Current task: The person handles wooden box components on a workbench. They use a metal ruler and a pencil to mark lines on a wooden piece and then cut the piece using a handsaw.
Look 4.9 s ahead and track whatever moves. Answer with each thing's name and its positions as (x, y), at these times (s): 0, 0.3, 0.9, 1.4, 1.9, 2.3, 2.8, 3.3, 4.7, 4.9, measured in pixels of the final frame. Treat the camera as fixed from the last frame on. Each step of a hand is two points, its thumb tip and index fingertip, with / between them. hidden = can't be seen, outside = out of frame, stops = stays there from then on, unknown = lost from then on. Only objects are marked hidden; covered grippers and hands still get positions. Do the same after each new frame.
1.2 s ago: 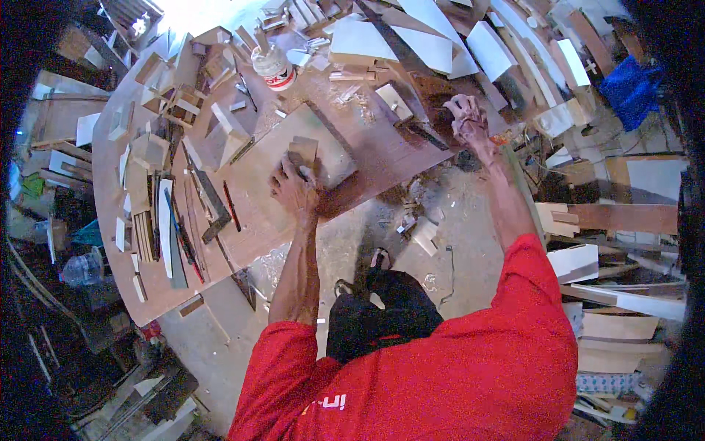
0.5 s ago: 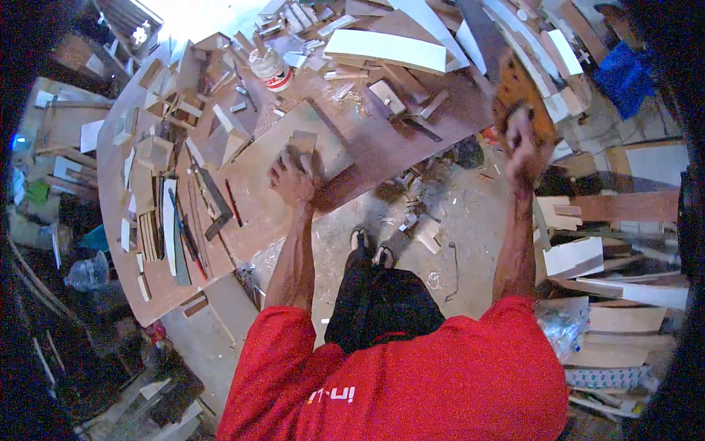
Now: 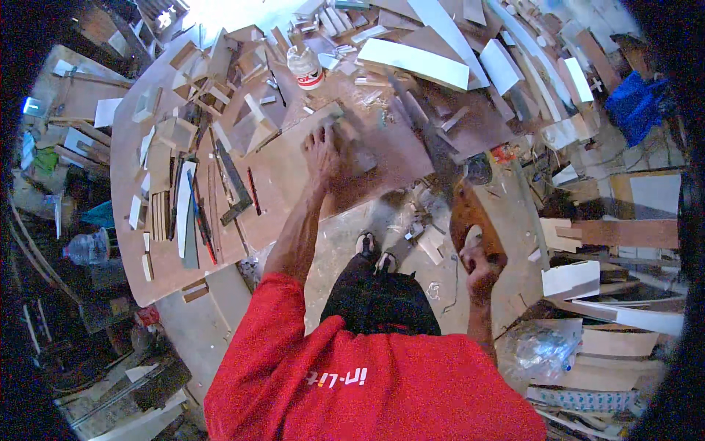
handsaw with wooden handle: (449, 176) (439, 198) (436, 216) (428, 230) (422, 228) (422, 230) (420, 241) (419, 224) stops
small wooden piece: (337, 129) (338, 120) (371, 152) (372, 154) (369, 152) (369, 151) (367, 153) stops
flat rectangular wooden board: (316, 158) (316, 158) (328, 171) stops
left hand: (343, 146)/(328, 123) (337, 135)/(327, 113) (379, 178)/(374, 149) (380, 171)/(369, 147) (374, 161)/(366, 141) (367, 152)/(360, 142) (365, 148)/(360, 142) (366, 147)/(361, 142) (373, 161)/(364, 143) (376, 169)/(365, 144)
right hand: (474, 241)/(476, 240) (457, 265)/(461, 265) (454, 279)/(456, 275) (445, 288)/(453, 277) (438, 286)/(444, 270) (437, 288)/(445, 267) (432, 297)/(442, 276) (432, 284)/(441, 263) (434, 280)/(442, 252) (434, 277)/(441, 259)

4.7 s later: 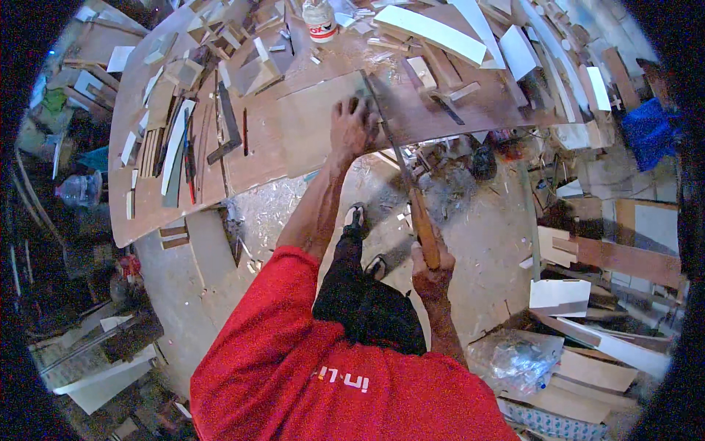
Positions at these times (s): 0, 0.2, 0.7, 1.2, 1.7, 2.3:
right hand: (419, 248)/(432, 218) (419, 246)/(429, 227) (429, 252)/(438, 231) (425, 248)/(433, 230) (425, 246)/(431, 233) (430, 250)/(437, 233)

